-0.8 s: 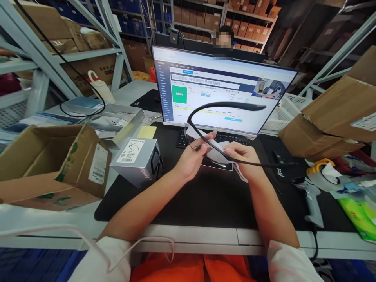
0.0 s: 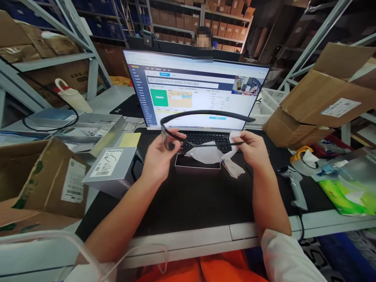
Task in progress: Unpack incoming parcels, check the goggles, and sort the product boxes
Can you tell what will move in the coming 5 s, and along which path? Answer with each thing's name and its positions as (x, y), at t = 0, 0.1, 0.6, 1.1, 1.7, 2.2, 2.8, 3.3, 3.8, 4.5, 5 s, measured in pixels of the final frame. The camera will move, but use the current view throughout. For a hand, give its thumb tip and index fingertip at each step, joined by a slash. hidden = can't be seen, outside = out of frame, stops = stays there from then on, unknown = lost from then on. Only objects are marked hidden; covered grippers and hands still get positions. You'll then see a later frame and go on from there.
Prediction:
black-framed goggles: (203, 129) (201, 125) (200, 133) (204, 145) (210, 160) (200, 151) (191, 135) (181, 132) (184, 133) (191, 143) (196, 148)
small white protective sheet: (235, 139) (233, 143) (235, 147) (234, 149) (207, 148) (207, 150) (192, 139) (183, 128) (188, 129) (188, 137) (197, 146)
white protective bag: (206, 154) (206, 154) (206, 154) (206, 154) (206, 154) (206, 154) (206, 154) (205, 153) (240, 164) (211, 166) (211, 161)
left hand: (182, 141)/(180, 131) (176, 140)/(171, 128) (175, 142)/(171, 130) unknown
right hand: (232, 138)/(231, 140) (233, 140)/(232, 141) (232, 142)/(230, 144) (228, 146)/(228, 147) (209, 153)/(214, 160) (209, 153)/(205, 146) (213, 154)/(207, 138) (215, 149)/(218, 153) (250, 153)/(257, 157) (207, 155)/(215, 166) (211, 150)/(216, 162)

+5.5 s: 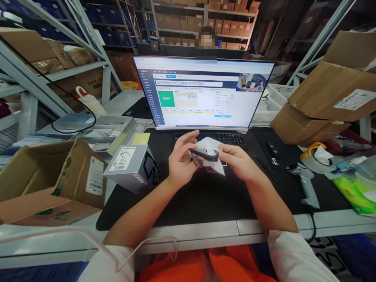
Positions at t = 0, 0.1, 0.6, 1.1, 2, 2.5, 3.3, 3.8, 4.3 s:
black-framed goggles: (204, 156) (207, 158) (210, 158) (202, 152) (209, 158) (206, 168) hidden hidden hidden
white protective bag: (210, 154) (212, 158) (216, 152) (206, 151) (210, 162) (205, 169) (233, 155) (247, 154) (240, 169)
gray drawstring pouch: (218, 150) (218, 150) (218, 150) (218, 150) (218, 150) (218, 150) (222, 146) (225, 143) (211, 170)
left hand: (207, 159)/(199, 148) (207, 162)/(203, 150) (208, 159)/(206, 147) (204, 150)/(193, 137) (197, 161)/(190, 172) (200, 155)/(197, 168) (222, 140)/(223, 142) (224, 134)/(227, 134) (206, 155)/(205, 159)
right hand: (215, 152)/(220, 163) (218, 148)/(222, 158) (226, 142)/(223, 152) (207, 157)/(215, 169) (213, 145)/(224, 157) (194, 189)/(188, 150) (232, 135)/(227, 141) (244, 131)/(234, 136) (229, 153)/(226, 165)

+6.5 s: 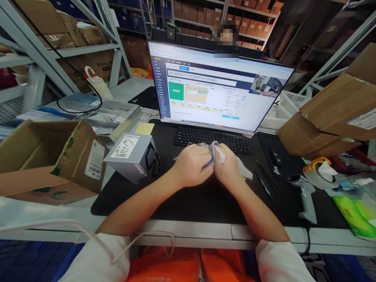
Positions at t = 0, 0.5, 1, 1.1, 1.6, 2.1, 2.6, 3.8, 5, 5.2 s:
white protective bag: (219, 154) (210, 153) (202, 153) (202, 151) hidden hidden hidden hidden hidden hidden
gray drawstring pouch: (209, 151) (207, 153) (201, 155) (201, 153) (207, 150) (213, 152) (184, 174) (259, 135) (195, 187) (194, 186)
black zippered goggle case: hidden hidden hidden hidden hidden hidden (207, 156) (208, 145) (196, 194) (196, 195)
left hand: (211, 158)/(204, 167) (215, 160)/(211, 149) (201, 145)/(202, 145) (204, 146)/(202, 146) (200, 147)/(201, 144) (191, 139)/(190, 132) (194, 156)/(201, 148) (201, 147)/(189, 154) (179, 196)/(182, 178) (181, 193)/(184, 178)
right hand: (216, 149)/(217, 159) (204, 165)/(202, 152) (207, 158)/(206, 155) (206, 155)/(206, 156) (237, 143)/(231, 139) (255, 132)/(255, 128) (211, 166)/(208, 151) (282, 129)/(279, 132) (210, 188)/(211, 182) (212, 185)/(211, 187)

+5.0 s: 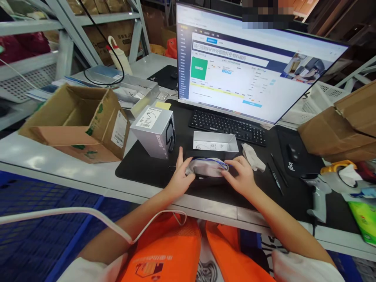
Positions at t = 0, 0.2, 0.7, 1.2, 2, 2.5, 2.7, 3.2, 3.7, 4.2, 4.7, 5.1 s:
gray drawstring pouch: (207, 167) (206, 166) (214, 166) (218, 165) (210, 166) (207, 168) (207, 167) (205, 166) (199, 167) hidden hidden hidden
black zippered goggle case: (207, 174) (207, 175) (215, 174) (220, 173) (211, 175) (208, 175) (208, 175) (207, 175) (204, 175) (210, 171) (208, 175) (216, 179)
left hand: (190, 174)/(195, 158) (192, 171)/(196, 158) (208, 176)/(215, 171) (216, 186)/(216, 175) (202, 172)/(195, 174) (196, 170)/(187, 174) (192, 167)/(190, 167) (197, 171)/(195, 161) (193, 170)/(192, 167) (191, 171)/(192, 170) (189, 168)/(179, 178) (221, 171)/(212, 179)
right hand: (222, 170)/(224, 165) (224, 169)/(222, 170) (230, 172)/(222, 161) (236, 170)/(230, 164) (226, 164)/(231, 173) (232, 176)/(227, 174) (235, 181)/(227, 174) (231, 184)/(219, 174) (202, 186)/(198, 155) (221, 184)/(219, 157) (218, 188)/(213, 163) (212, 189)/(210, 162)

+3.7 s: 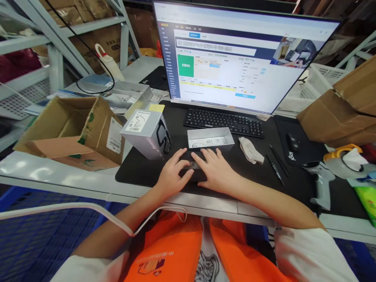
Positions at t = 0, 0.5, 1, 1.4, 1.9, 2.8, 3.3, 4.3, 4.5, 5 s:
black zippered goggle case: (201, 172) (206, 168) (204, 172) (212, 175) (207, 179) (214, 168) (204, 153) (209, 140) (210, 146) (205, 145)
white inner box tray: (210, 139) (210, 139) (210, 139) (210, 139) (210, 139) (210, 139) (210, 139) (211, 151) (210, 154) (207, 156)
left hand: (189, 169)/(188, 165) (187, 170)/(190, 169) (186, 167)/(177, 177) (215, 167)/(207, 176) (216, 190)/(217, 159) (210, 182)/(218, 170) (201, 173)/(197, 164) (187, 125)/(196, 130) (192, 125)/(198, 134) (192, 126)/(194, 136)
right hand: (200, 184)/(192, 154) (218, 180)/(213, 153) (216, 184)/(209, 160) (211, 185)/(206, 159) (204, 167)/(202, 170) (217, 154)/(222, 166) (231, 149)/(217, 163) (226, 126)/(222, 128) (226, 126)/(223, 132) (216, 134)/(214, 135)

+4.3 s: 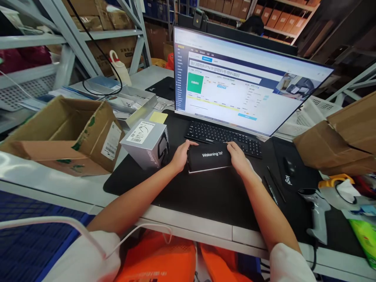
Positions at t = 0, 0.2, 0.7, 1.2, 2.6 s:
black zippered goggle case: (209, 157) (210, 163) (204, 161) (205, 165) (209, 155)
white inner box tray: (210, 168) (210, 172) (205, 173) (202, 174) (206, 163)
gray goggle product box: (146, 144) (146, 144) (146, 144) (146, 144) (170, 131)
left hand: (190, 139)/(197, 145) (195, 141)/(199, 150) (195, 141)/(194, 151) (201, 158)/(204, 155) (150, 123)/(147, 123)
right hand: (227, 144)/(223, 146) (228, 145)/(224, 149) (217, 151)/(214, 152) (205, 180)/(206, 157) (208, 169)/(210, 148)

